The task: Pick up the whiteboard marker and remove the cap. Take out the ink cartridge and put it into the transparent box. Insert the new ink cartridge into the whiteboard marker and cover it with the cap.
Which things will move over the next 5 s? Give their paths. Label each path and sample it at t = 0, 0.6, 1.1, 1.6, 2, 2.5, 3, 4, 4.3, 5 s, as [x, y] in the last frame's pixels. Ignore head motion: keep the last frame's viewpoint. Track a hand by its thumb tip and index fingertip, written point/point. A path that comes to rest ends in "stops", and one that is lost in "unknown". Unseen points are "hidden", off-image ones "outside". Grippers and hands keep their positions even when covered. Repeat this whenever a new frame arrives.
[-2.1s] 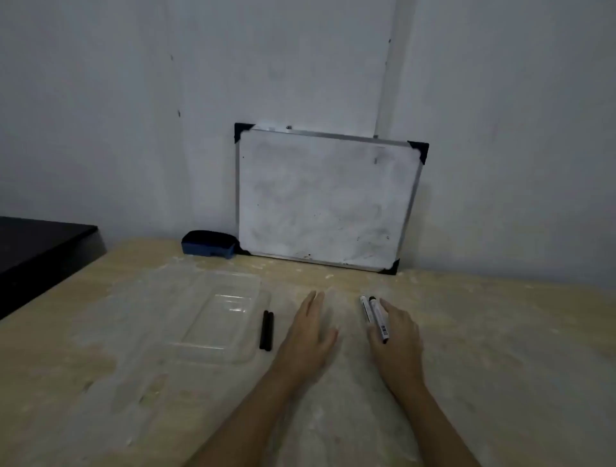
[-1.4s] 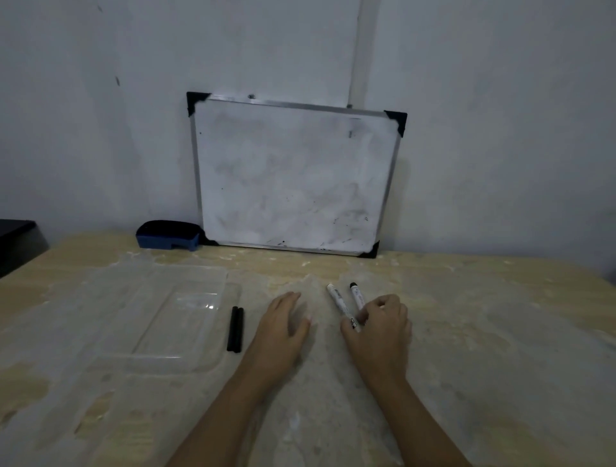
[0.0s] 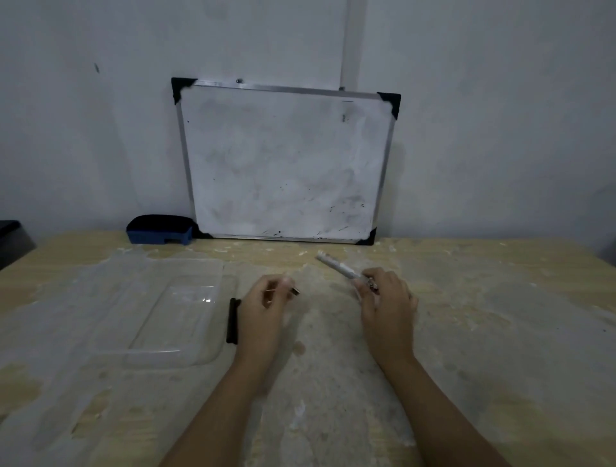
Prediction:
white marker with red label: [352, 274] [344, 282] [329, 283] [350, 273] [396, 272] [380, 275] [379, 275] [326, 280] [325, 288] [330, 283]
small white marker end cap: [291, 290] [309, 309] stops
black ink cartridge: hidden hidden hidden hidden [319, 282] [192, 254] [188, 270] [179, 306] stops
black ink cartridge: [231, 321] [231, 321] [231, 321] [231, 321] [231, 321] [231, 321] [231, 321] [231, 321] [231, 321] [246, 314]
left hand: [285, 277]/[295, 281] [297, 289]/[301, 280] [282, 284]/[292, 279] [302, 293]/[314, 284] [298, 291]/[305, 285] [176, 254]/[177, 253] [204, 254]/[199, 244] [295, 287]/[301, 281] [296, 288]/[302, 279] [253, 308]/[235, 288]
right hand: [358, 277]/[359, 277] [347, 287]/[350, 283] [343, 280]/[373, 243] [346, 274]/[345, 275] [393, 269]/[391, 269] [376, 273]/[372, 276] [374, 273]/[368, 278] [331, 281]/[342, 251] [329, 290]/[325, 280] [332, 286]/[331, 279]

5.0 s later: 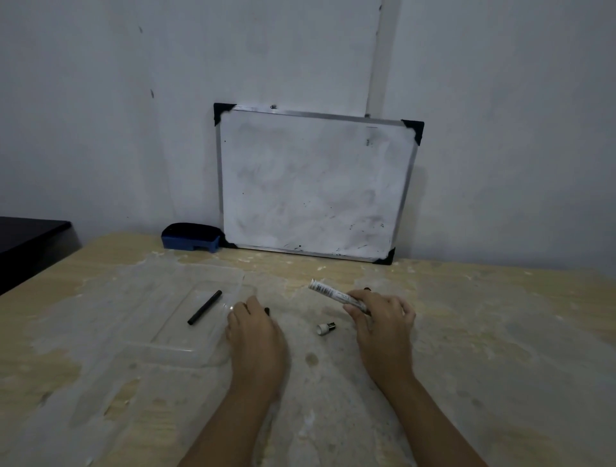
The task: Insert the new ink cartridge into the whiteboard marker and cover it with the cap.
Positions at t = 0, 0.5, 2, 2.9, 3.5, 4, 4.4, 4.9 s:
white marker with red label: [346, 299] [344, 300] [329, 303] [288, 286] [288, 305] [284, 309] [285, 309] [293, 304]
small white marker end cap: [326, 328] [326, 328] [326, 328] [341, 318] [354, 294] [340, 305] [341, 306] [345, 291]
black ink cartridge: [264, 321] [274, 318] [295, 299] hidden hidden hidden hidden hidden
left hand: [271, 316]/[255, 296] [281, 311]/[274, 293] [313, 298]/[316, 276] [300, 287]/[303, 277] [312, 301]/[320, 274] [314, 309]/[329, 291] [312, 315]/[330, 298] [318, 303]/[326, 284]
right hand: [348, 302]/[347, 294] [348, 303]/[347, 296] [339, 304]/[333, 298] [331, 315]/[322, 305] [361, 297]/[353, 289] [342, 307]/[339, 295] [342, 311]/[340, 299] [345, 301]/[339, 282]

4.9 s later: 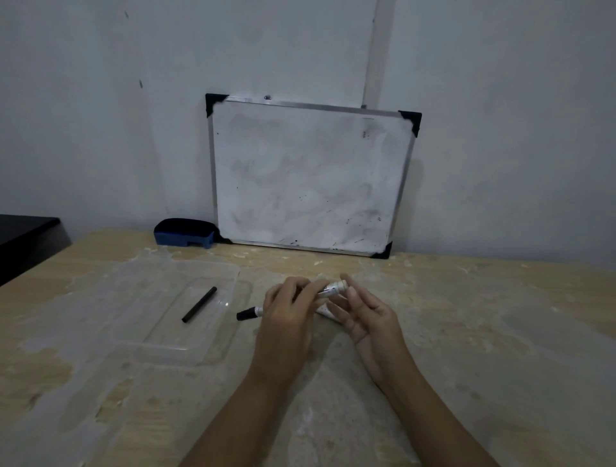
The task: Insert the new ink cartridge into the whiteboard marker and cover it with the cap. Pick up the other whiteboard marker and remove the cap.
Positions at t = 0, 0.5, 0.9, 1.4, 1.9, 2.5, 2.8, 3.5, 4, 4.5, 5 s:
white marker with red label: [291, 301] [328, 299] [400, 292] [385, 299] [384, 306] stops
white marker with black print: [329, 315] [329, 315] [329, 315] [329, 315] [345, 320] [334, 305] [333, 306] [328, 308] [348, 297] [355, 294] [346, 282]
small white marker end cap: [343, 286] [330, 287] [392, 260] [378, 286] [371, 285] [371, 285] [371, 285] [371, 285] hidden hidden hidden
small black marker end cap: [365, 284] [365, 284] [365, 284] [365, 284] [309, 305] [304, 290] [302, 292] [294, 292] [288, 292] [319, 325] [319, 326]
left hand: [316, 299]/[323, 279] [327, 297]/[326, 273] [294, 287]/[291, 272] [284, 286]/[285, 280] [285, 288]/[288, 284] [307, 287]/[314, 281] [303, 289]/[311, 287] [300, 286]/[307, 303] [279, 280]/[290, 302] [328, 320]/[320, 313] [304, 293]/[316, 292]
right hand: [343, 296]/[336, 277] [325, 301]/[321, 291] [401, 306]/[406, 306] [391, 304]/[402, 295] [334, 314]/[337, 305] [338, 301]/[330, 308] [337, 305]/[328, 312] [334, 300]/[337, 319] [342, 296]/[346, 295] [358, 295]/[350, 287] [343, 287]/[392, 259]

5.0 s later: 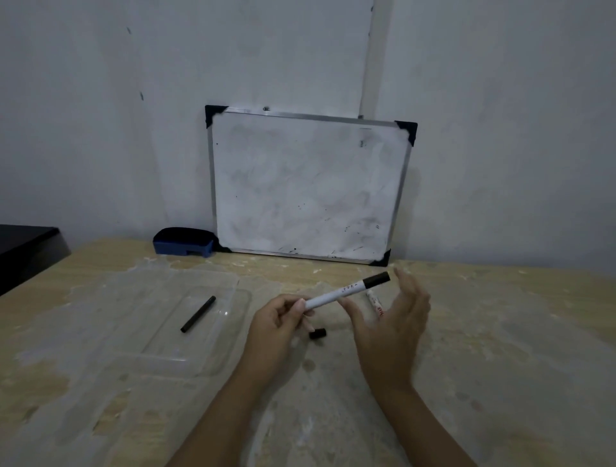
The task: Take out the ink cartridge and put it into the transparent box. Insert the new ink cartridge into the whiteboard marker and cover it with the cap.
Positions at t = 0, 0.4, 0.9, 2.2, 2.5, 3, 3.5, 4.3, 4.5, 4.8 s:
white marker with black print: [345, 291] [360, 301] [376, 302] [370, 303] [369, 303] [369, 304] [355, 306] [292, 298] [291, 300] [277, 297]
thin tapered black ink cartridge: hidden hidden [318, 308] hidden [216, 319] stops
black ink cartridge: [291, 325] [291, 325] [291, 325] [291, 325] [298, 340] [287, 316] [290, 318] hidden hidden hidden
left hand: [303, 302]/[315, 301] [318, 314]/[329, 305] [308, 310]/[314, 302] [269, 275]/[272, 260] [321, 344]/[309, 321] [296, 312]/[291, 317] [308, 315]/[303, 318] [274, 281]/[273, 278] stops
right hand: [341, 296]/[390, 268] [349, 294]/[344, 302] [369, 294]/[362, 297] [363, 295]/[360, 296] [361, 297]/[357, 296] [362, 296]/[357, 300] [349, 302]/[346, 299] [337, 305]/[335, 310] [341, 302]/[346, 319] [327, 341]/[361, 343]

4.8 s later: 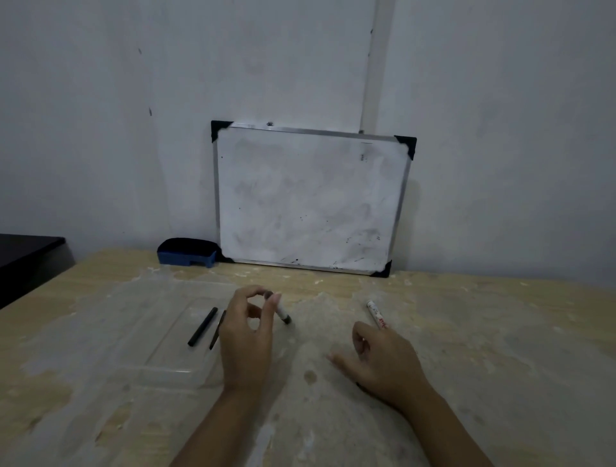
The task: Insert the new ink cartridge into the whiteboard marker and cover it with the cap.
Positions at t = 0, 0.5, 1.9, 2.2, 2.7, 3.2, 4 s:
white marker with black print: [279, 308] [286, 306] [298, 343] [295, 342] [289, 336] [401, 296] [379, 328]
small black marker end cap: [331, 348] [350, 354] [335, 325] [330, 322] [285, 286] [394, 260] [369, 302]
left hand: [277, 294]/[272, 290] [289, 301]/[287, 292] [331, 333]/[331, 319] [325, 329]/[325, 320] [288, 297]/[287, 283] [297, 308]/[308, 297] [295, 312]/[308, 307]
right hand: [329, 353]/[362, 355] [336, 332]/[354, 337] [340, 329]/[336, 320] [333, 333]/[329, 320] [294, 354]/[300, 302] [406, 317]/[408, 310] [369, 336]/[381, 324]

